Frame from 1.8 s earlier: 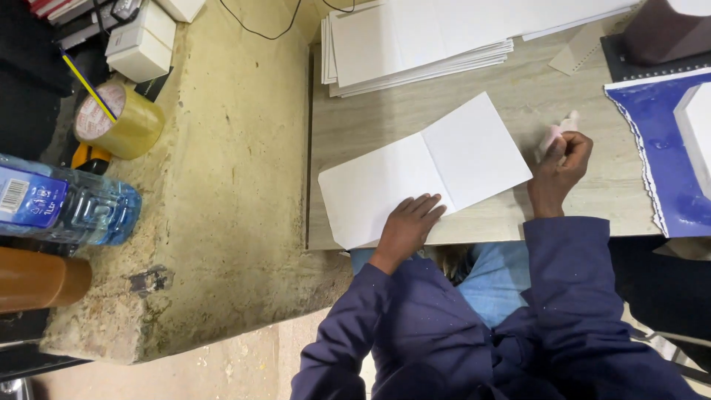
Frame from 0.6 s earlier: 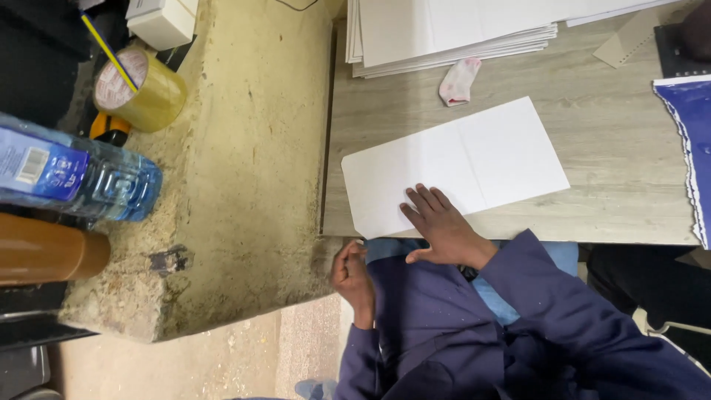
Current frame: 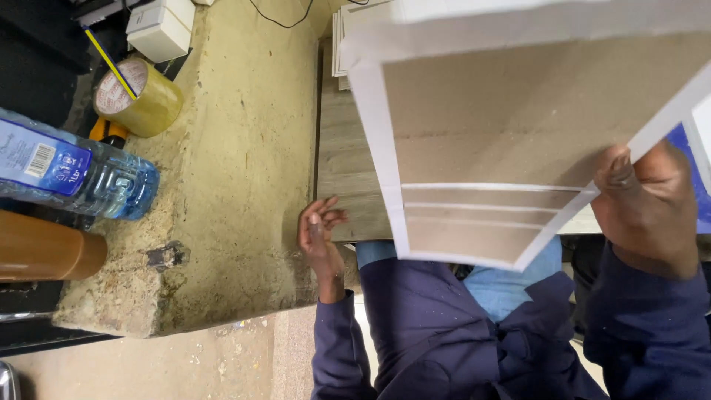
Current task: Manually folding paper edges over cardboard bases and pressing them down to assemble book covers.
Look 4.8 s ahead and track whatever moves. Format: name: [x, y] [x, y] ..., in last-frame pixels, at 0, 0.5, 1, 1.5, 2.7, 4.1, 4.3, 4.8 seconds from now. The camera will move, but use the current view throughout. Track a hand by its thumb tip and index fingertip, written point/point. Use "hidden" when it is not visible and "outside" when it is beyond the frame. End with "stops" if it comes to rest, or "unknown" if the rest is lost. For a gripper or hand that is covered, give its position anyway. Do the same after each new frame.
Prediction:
white paper-wrapped cardboard book cover: [494, 183] [451, 226] [451, 223] [451, 230] [453, 232] [446, 226] stops
left hand: [316, 215]/[323, 202] [372, 160]/[380, 153] [377, 154]/[377, 146] [383, 160]/[382, 153] [384, 171]/[394, 173] [408, 180]/[413, 161] [409, 176]/[414, 165] [412, 175]/[414, 152]
right hand: [615, 152]/[608, 183] [489, 145]/[474, 141] [488, 130]/[489, 123] [495, 137]/[489, 143] [497, 143]/[487, 153] [418, 171]/[421, 151] [421, 171]/[442, 146] [425, 173]/[440, 157]

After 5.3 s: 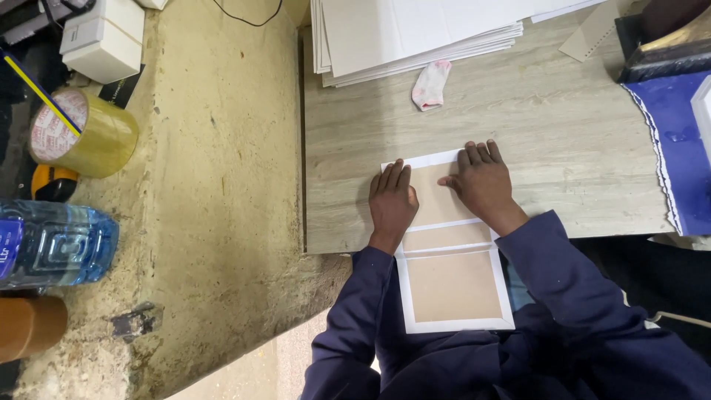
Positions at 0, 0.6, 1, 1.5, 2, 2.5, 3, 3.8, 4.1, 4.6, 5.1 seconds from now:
white paper-wrapped cardboard book cover: [444, 237] [447, 236] [447, 235] [447, 234] [448, 237] [451, 245] [367, 225] [430, 157] stops
small white and pink cloth: [430, 84] [429, 83] [430, 144] [385, 153] [520, 137] [530, 145] [536, 142] [471, 166] [464, 147] [476, 98] [521, 156]
left hand: [406, 183]/[409, 168] [409, 185]/[413, 165] [412, 183]/[415, 170] [411, 195]/[413, 195] [408, 207]/[409, 198] [404, 250]/[402, 258] [343, 244]/[338, 274] [392, 176]/[367, 155] stops
right hand: [440, 178]/[462, 154] [443, 109]/[431, 93] [438, 169]/[438, 170] [389, 175]/[391, 169] [519, 158]/[523, 160] [508, 172]/[521, 155] [527, 158]/[531, 157] [470, 193]/[466, 182] [469, 178]/[458, 162] [472, 121]/[467, 114] [505, 177]/[506, 169]

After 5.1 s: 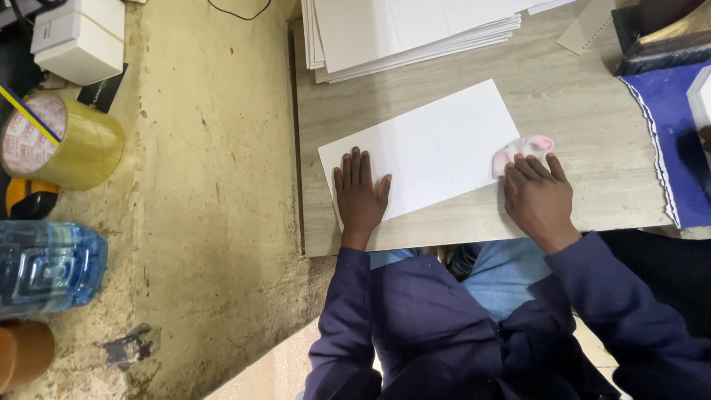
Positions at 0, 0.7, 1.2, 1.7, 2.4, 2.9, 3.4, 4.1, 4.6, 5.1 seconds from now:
white paper-wrapped cardboard book cover: [425, 156] [424, 154] [425, 156] [425, 156] [425, 153] [424, 155] [423, 154] [422, 154] [415, 143] [439, 178]
small white and pink cloth: [521, 154] [500, 87] [504, 158] [495, 84] [444, 173] [420, 107] [458, 182] [448, 162] [423, 104] [459, 181]
left hand: [390, 177]/[366, 155] [390, 178]/[365, 155] [390, 178]/[366, 155] [390, 178]/[365, 156] [390, 176]/[366, 154] [391, 178]/[366, 156] [390, 176]/[366, 155] [389, 176]/[365, 155] [390, 176]/[366, 154] [406, 206]/[388, 175]
right hand: [506, 177]/[506, 167] [495, 113]/[488, 107] [492, 184]/[495, 174] [482, 114]/[490, 113] [437, 191]/[436, 186] [421, 106]/[422, 109] [464, 190]/[457, 190] [451, 171]/[445, 174] [431, 109]/[419, 114] [464, 199]/[452, 193]

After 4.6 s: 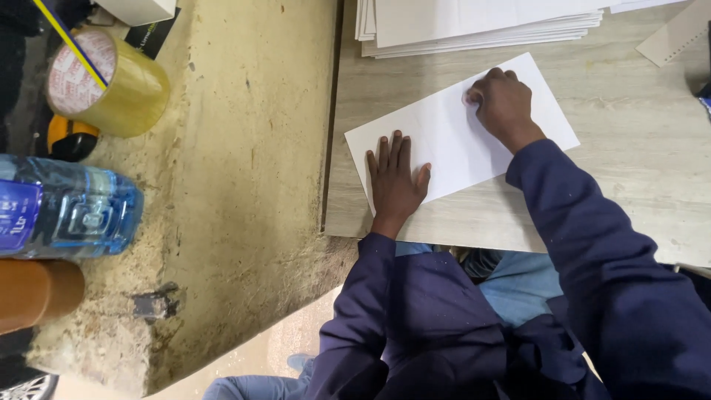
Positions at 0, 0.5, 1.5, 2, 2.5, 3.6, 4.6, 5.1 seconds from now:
white paper-wrapped cardboard book cover: [461, 136] [480, 176] stops
small white and pink cloth: [475, 94] [499, 182] [473, 171] [476, 173] [486, 150] [488, 217] [533, 177] [523, 132]
left hand: [428, 166]/[407, 138] [439, 199]/[425, 164] [437, 193]/[426, 165] [438, 194]/[428, 165] [437, 193]/[426, 164] [437, 194]/[426, 163] [430, 189]/[411, 162] [430, 188]/[412, 163]
right hand: [483, 101]/[468, 104] [501, 202]/[489, 194] [483, 179]/[471, 176] [487, 177]/[475, 175] [491, 153]/[484, 156] [487, 230]/[478, 225] [545, 187]/[538, 183] [528, 134]/[528, 135]

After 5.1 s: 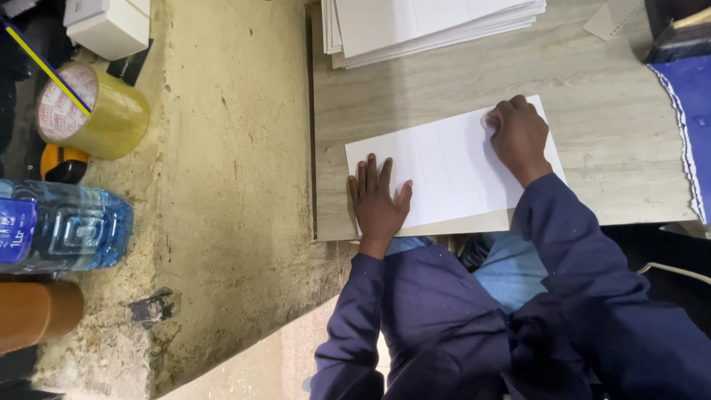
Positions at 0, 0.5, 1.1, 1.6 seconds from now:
white paper-wrapped cardboard book cover: [455, 167] [458, 162] [463, 148] [462, 150]
small white and pink cloth: [491, 120] [448, 198] [410, 117] [437, 210]
left hand: [410, 182]/[389, 160] [411, 175]/[390, 155] [404, 167]/[394, 145] [396, 170]/[396, 150]
right hand: [495, 122]/[496, 122] [437, 220]/[435, 213] [410, 115]/[408, 118] [438, 211]/[434, 209]

